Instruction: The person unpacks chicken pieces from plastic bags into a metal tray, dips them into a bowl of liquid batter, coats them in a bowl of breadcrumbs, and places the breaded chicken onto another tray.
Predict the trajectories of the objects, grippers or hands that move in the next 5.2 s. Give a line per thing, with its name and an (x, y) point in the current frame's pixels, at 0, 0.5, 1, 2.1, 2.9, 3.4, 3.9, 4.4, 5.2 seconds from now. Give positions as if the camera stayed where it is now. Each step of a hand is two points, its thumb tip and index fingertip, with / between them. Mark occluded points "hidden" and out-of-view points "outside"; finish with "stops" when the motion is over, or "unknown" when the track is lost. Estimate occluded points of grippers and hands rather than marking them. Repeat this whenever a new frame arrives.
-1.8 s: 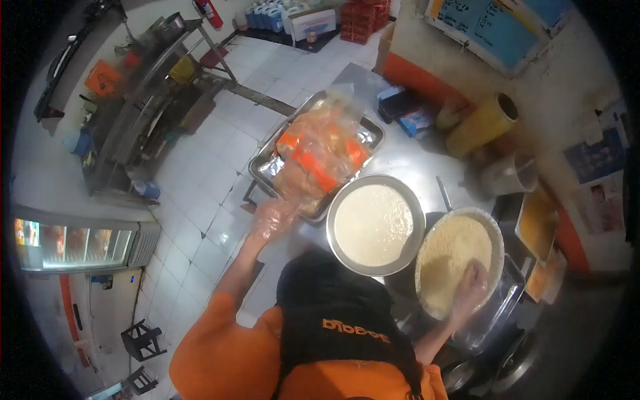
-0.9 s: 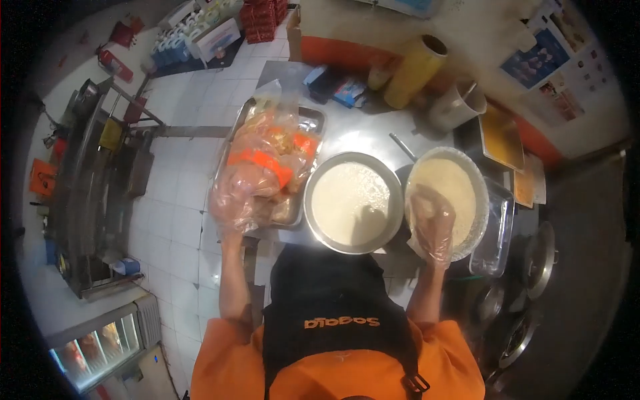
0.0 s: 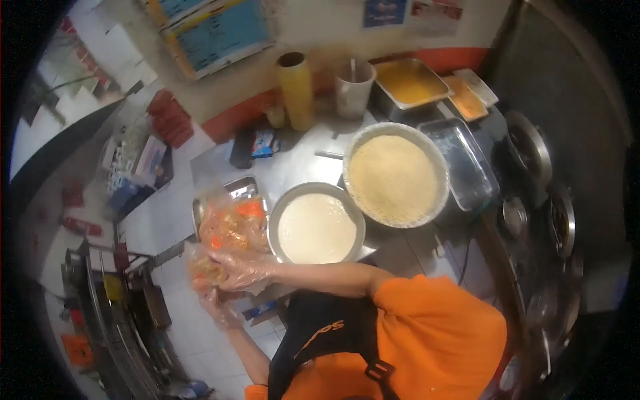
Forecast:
clear plastic chicken bag with orange band: (208, 268) (228, 268) (235, 267) (198, 273) (210, 277) (240, 252) (229, 305) (260, 329) (211, 305)
left hand: (211, 289)/(204, 272) (219, 275)/(207, 266) (220, 284)/(216, 274) (194, 261)/(183, 254) (239, 231)/(228, 220) (262, 227)/(251, 216) (211, 295)/(204, 290) (220, 333)/(217, 331) (192, 305)/(196, 293)
right hand: (223, 284)/(204, 253) (203, 261)/(206, 259) (218, 250)/(217, 246) (213, 272)/(202, 270) (222, 333)/(208, 325) (235, 313)/(221, 302) (244, 308)/(247, 302) (276, 317)/(272, 307) (201, 330)/(183, 321)

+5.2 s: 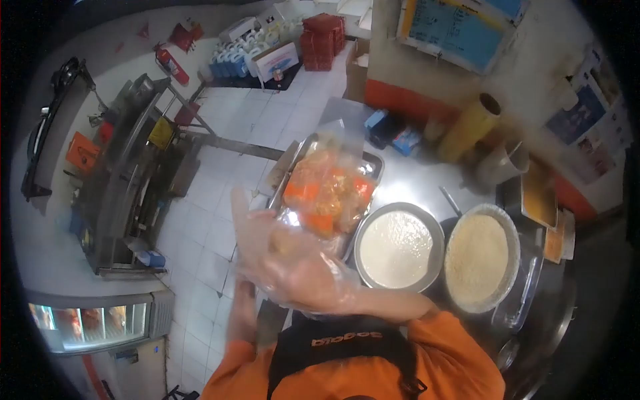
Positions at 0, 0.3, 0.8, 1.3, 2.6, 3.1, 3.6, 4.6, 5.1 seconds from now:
clear plastic chicken bag with orange band: (272, 245) (259, 215) (294, 220) (292, 233) (295, 222) (301, 197) (313, 162) (257, 251) (262, 251)
clear plastic chicken bag with orange band: (345, 185) (345, 185) (345, 185) (345, 185) (345, 185) (345, 185) (345, 185) (345, 185) (334, 168)
left hand: (252, 229)/(260, 218) (278, 234)/(292, 225) (264, 239)/(259, 222) (257, 230)/(266, 228) (320, 236)/(276, 221) (331, 233)/(283, 213) (305, 227)/(265, 213) (273, 258)/(278, 259) (266, 239)/(244, 232)
right hand: (268, 280)/(255, 260) (262, 251)/(260, 237) (336, 175)/(328, 166) (327, 198)/(320, 203) (319, 214)/(305, 204) (335, 184)/(319, 172) (349, 164)/(339, 163) (341, 150)/(352, 138) (342, 157)/(349, 162)

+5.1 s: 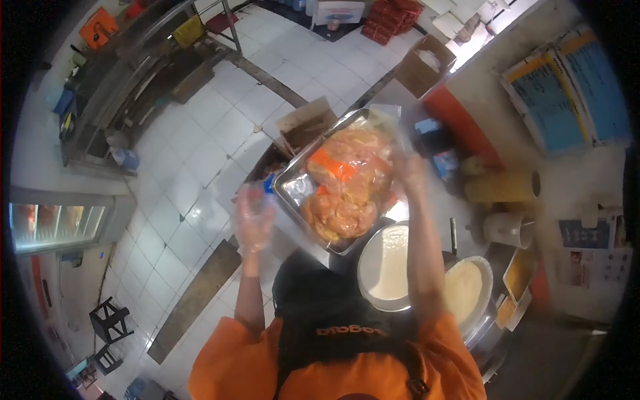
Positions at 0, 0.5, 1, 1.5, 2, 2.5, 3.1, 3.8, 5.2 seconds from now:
clear plastic chicken bag with orange band: (372, 155) (383, 169) (383, 171) (374, 183) (388, 194) (362, 197) (379, 226) (349, 241) (287, 171)
left hand: (277, 205)/(253, 187) (339, 227)/(336, 202) (399, 174)/(388, 146) (404, 197)/(410, 184) (413, 191)/(408, 185) (399, 259)/(410, 231) (403, 287)/(420, 270) (396, 315)/(420, 298) (331, 222)/(333, 211)
right hand: (391, 153)/(393, 160) (434, 142)/(422, 141) (459, 164)/(444, 158) (406, 242)/(404, 224) (384, 276)/(377, 256) (436, 292)/(427, 277) (455, 324)/(439, 304) (441, 344)/(432, 323) (322, 259)/(345, 219)

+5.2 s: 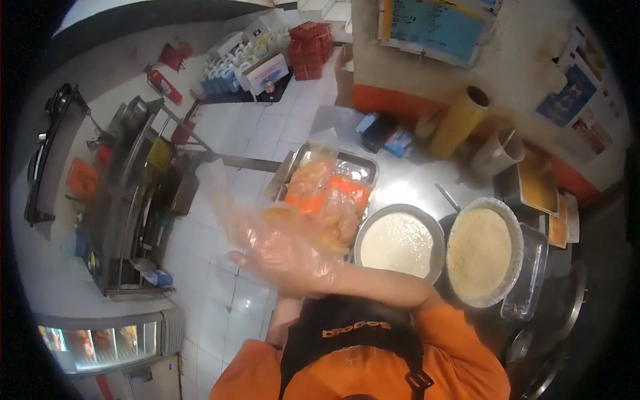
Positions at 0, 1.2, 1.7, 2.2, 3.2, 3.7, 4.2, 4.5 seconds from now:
clear plastic chicken bag with orange band: (262, 222) (318, 206) (322, 200) (319, 186) (311, 169) (282, 141) (237, 238) (264, 260)
left hand: (306, 242)/(306, 234) (310, 200)/(310, 200) (307, 180)/(306, 177) (310, 166)/(309, 156) (277, 140)/(285, 145) (259, 151)/(249, 136) (215, 251)/(221, 240) (257, 272)/(266, 270)
right hand: (253, 255)/(246, 221) (331, 197)/(324, 192) (339, 199)/(334, 189) (334, 201)/(335, 170) (323, 198)/(331, 171) (322, 207)/(320, 185) (322, 215)/(309, 198) (320, 212)/(308, 199)

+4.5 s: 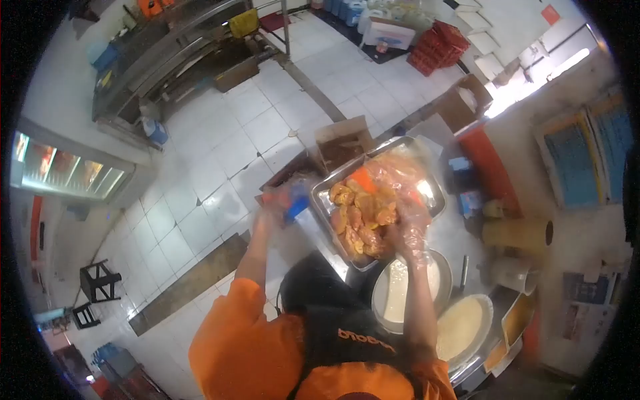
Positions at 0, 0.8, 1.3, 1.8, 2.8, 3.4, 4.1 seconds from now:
clear plastic chicken bag with orange band: (380, 172) (399, 173) (386, 158) (401, 145) (445, 187) (378, 200) (397, 235)
left hand: (264, 205)/(273, 208) (424, 187)/(416, 176) (404, 166)/(401, 163) (427, 148)/(428, 143) (469, 176)/(468, 167) (406, 229)/(408, 195) (416, 299)/(427, 275)
right hand: (395, 219)/(394, 200) (377, 230)/(396, 204) (398, 219)/(403, 202) (419, 219)/(434, 182) (500, 205)/(494, 196) (432, 286)/(433, 274) (447, 309)/(441, 286)

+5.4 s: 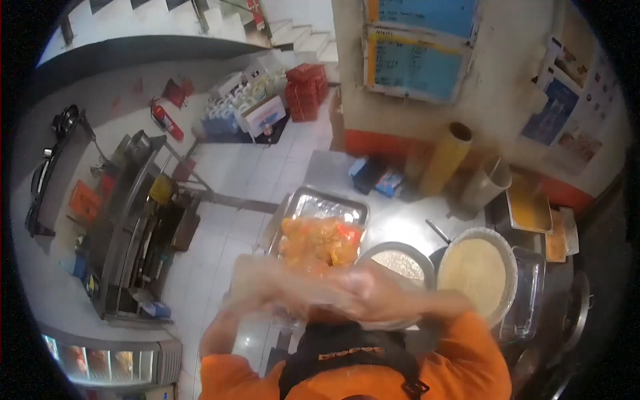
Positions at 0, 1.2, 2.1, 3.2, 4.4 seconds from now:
clear plastic chicken bag with orange band: (295, 285) (282, 231) (291, 222) (299, 206) (266, 289)
left hand: (280, 281)/(271, 261) (282, 231)/(280, 228) (292, 205)/(295, 198) (298, 213)/(296, 211) (270, 316)/(276, 314)
right hand: (324, 296)/(321, 293) (287, 234)/(283, 231) (321, 202)/(300, 203) (311, 196)/(308, 192) (319, 241)/(309, 220)

